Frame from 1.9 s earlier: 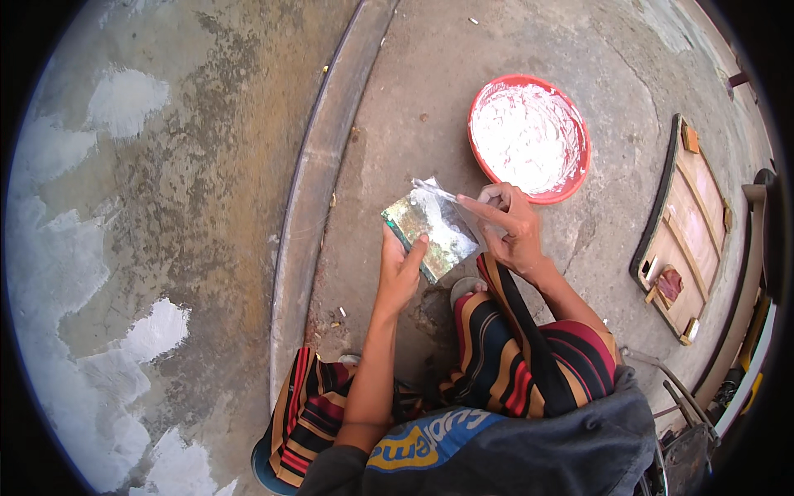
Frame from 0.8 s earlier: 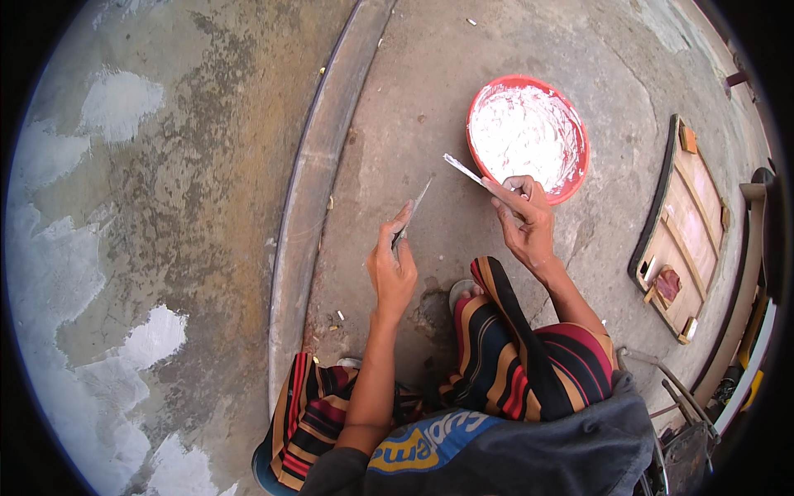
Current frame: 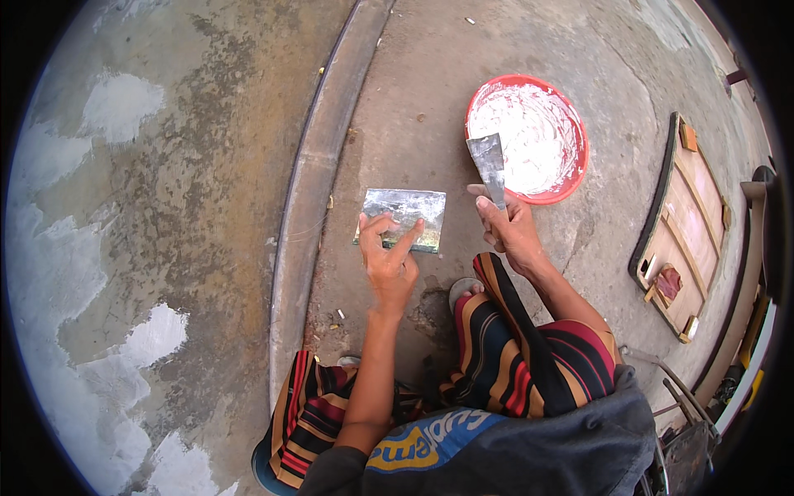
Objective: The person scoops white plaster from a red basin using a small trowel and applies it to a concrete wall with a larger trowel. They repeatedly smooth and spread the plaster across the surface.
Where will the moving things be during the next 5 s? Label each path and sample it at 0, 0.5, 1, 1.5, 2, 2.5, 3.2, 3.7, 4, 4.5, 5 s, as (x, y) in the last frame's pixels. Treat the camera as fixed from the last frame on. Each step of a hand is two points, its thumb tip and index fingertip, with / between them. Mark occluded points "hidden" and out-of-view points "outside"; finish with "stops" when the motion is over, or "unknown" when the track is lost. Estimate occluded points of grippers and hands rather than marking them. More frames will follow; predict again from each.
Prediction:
wide rectangular metal scraper: (402, 219) (427, 204) (376, 216) (386, 220) (409, 225) (372, 210) (373, 210) (379, 212) (401, 220) (384, 216) (382, 215)
narrow putty knife with wooden handle: (495, 186) (493, 189) (463, 208) (450, 215) (471, 205) (481, 218) (468, 228) (466, 229) (451, 224) stops
left hand: (399, 247)/(423, 223) (424, 243)/(385, 207) (390, 226)/(389, 212) (380, 227)/(385, 218) (395, 229)/(399, 221) (378, 224)/(350, 203) (381, 226)/(349, 207) (387, 229)/(359, 209) (399, 233)/(373, 213) (388, 230)/(360, 209) (392, 231)/(370, 212)
right hand: (474, 207)/(468, 201) (459, 218)/(468, 224) (475, 215)/(458, 219) (477, 230)/(452, 215) (488, 221)/(471, 205) (497, 221)/(480, 203) (484, 230)/(466, 215) (479, 233)/(462, 217) (467, 228)/(450, 211) (462, 233)/(445, 218) (462, 235)/(446, 218)

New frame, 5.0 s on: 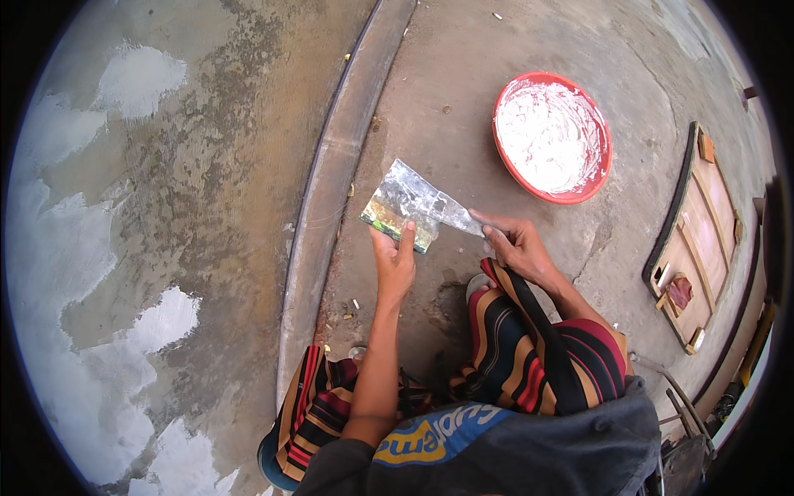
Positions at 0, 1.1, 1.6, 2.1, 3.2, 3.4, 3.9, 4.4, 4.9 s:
wide rectangular metal scraper: (403, 206) (429, 217) (423, 214) (424, 217) (433, 222) (424, 216) (443, 229) (438, 222) (433, 216)
narrow putty knife with wooden handle: (473, 224) (471, 212) (478, 201) (465, 216) (469, 215) (473, 220) (458, 214) (457, 223) (456, 226)
left hand: (413, 222)/(391, 202) (429, 230)/(406, 207) (429, 231)/(408, 207) (426, 232)/(408, 208) (432, 232)/(418, 209) (427, 230)/(411, 207) (440, 239)/(423, 213) stops
right hand: (484, 230)/(468, 212) (486, 218)/(470, 200) (492, 212)/(477, 192) (480, 227)/(465, 206) (483, 226)/(470, 204) (483, 228)/(470, 205) (478, 225)/(465, 202) (472, 234)/(460, 211) (470, 235)/(457, 212)

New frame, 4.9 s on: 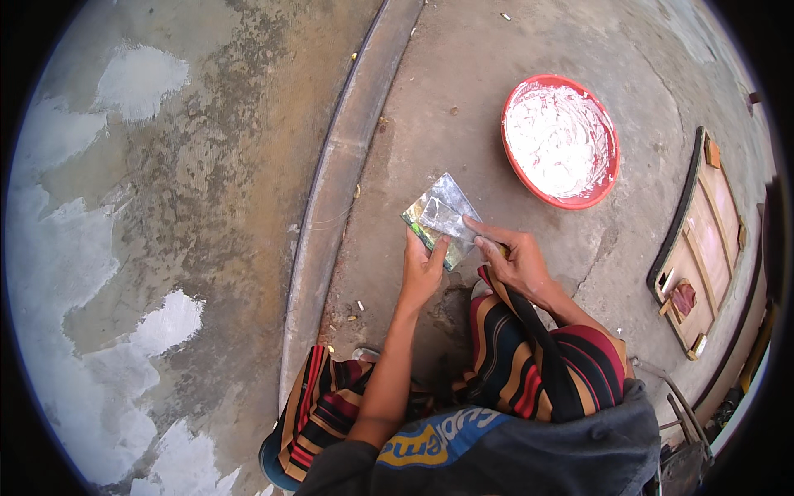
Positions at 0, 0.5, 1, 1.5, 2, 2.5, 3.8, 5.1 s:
wide rectangular metal scraper: (442, 219) (421, 202) (449, 213) (431, 208) (440, 213) (442, 215) (406, 211) (415, 212)
narrow putty knife with wooden handle: (465, 231) (475, 236) (461, 215) (482, 209) (468, 226) (462, 220) (462, 227) (469, 205)
left hand: (449, 237)/(432, 210) (409, 222)/(409, 200) (436, 231)/(437, 217) (433, 229)/(419, 211) (444, 236)/(424, 218) (441, 235)/(424, 222) (414, 230)/(413, 215) (415, 232)/(416, 218)
right hand: (478, 240)/(466, 216) (486, 246)/(476, 223) (475, 234)/(465, 209) (491, 225)/(483, 197) (480, 237)/(471, 210) (476, 234)/(466, 208) (473, 240)/(464, 216) (477, 222)/(471, 200)

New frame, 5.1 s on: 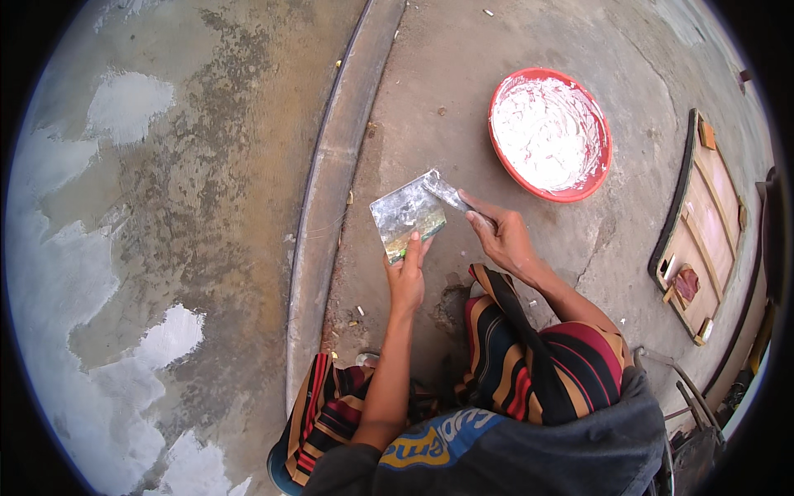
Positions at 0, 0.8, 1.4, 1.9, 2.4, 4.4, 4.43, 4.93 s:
wide rectangular metal scraper: (408, 215) (412, 213) (376, 215) (398, 211) (376, 211) (387, 204) (387, 206) (380, 209)
narrow putty knife with wooden handle: (462, 205) (468, 208) (464, 169) (443, 197) (443, 229) (466, 157) (456, 169) (469, 205)
left hand: (409, 235)/(409, 220) (413, 233)/(411, 219) (382, 226)/(384, 220) (397, 225)/(393, 215) (379, 227)/(382, 222) (393, 224)/(393, 214) (394, 227)/(395, 217) (387, 247)/(408, 217)
right hand: (470, 221)/(463, 199) (479, 221)/(472, 199) (481, 183)/(471, 162) (469, 218)/(449, 201) (472, 243)/(453, 223) (481, 207)/(462, 178) (480, 204)/(461, 173) (488, 224)/(478, 196)

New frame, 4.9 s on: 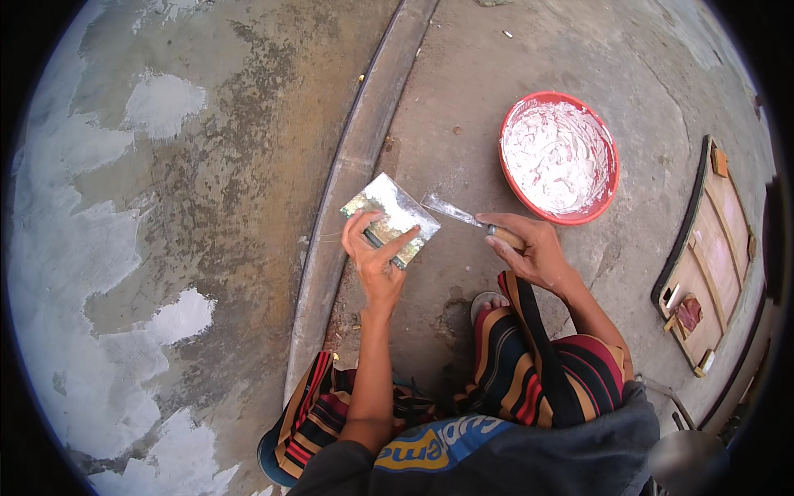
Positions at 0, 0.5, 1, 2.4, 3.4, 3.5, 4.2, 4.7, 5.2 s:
wide rectangular metal scraper: (391, 218) (423, 230) (439, 232) (412, 242) (416, 251) stops
narrow putty knife with wooden handle: (473, 221) (485, 219) (482, 211) (468, 259) (465, 260) (469, 260) (468, 251) (467, 241) (473, 252)
left hand: (394, 254)/(416, 228) (431, 262)/(445, 249) (432, 246)/(420, 243) (405, 241)/(392, 225) (406, 242)/(400, 226) (407, 241)/(402, 225) (405, 242)/(398, 227) (409, 241)/(403, 226) (408, 243)/(404, 230)
right hand: (489, 240)/(482, 213) (511, 233)/(496, 214) (470, 237)/(474, 246) (473, 261)/(469, 273) (471, 261)/(466, 270) (473, 260)/(468, 271) (474, 256)/(467, 265) (476, 247)/(471, 261) (478, 255)/(476, 263)

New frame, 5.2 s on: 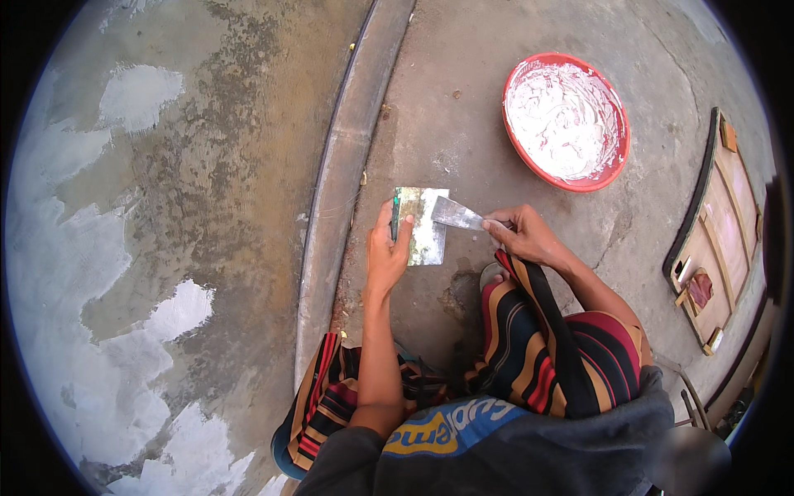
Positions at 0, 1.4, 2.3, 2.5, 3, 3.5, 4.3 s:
wide rectangular metal scraper: (421, 226) (411, 221) (400, 206) (410, 206) (407, 201) (427, 207) (437, 207)
narrow putty knife with wooden handle: (478, 222) (470, 214) (462, 233) (459, 222) (472, 214) (453, 209) (464, 216)
left hand: (408, 215)/(404, 202) (402, 213)/(391, 196) (390, 216)/(391, 201) (406, 221)/(405, 206) (408, 218)/(409, 205) (416, 222)/(416, 211) (435, 226)/(435, 215)
right hand: (483, 225)/(482, 233) (480, 216)/(472, 219) (475, 244)/(458, 220) (474, 237)/(457, 212) (480, 228)/(466, 204) (471, 228)/(453, 203) (477, 234)/(457, 207)

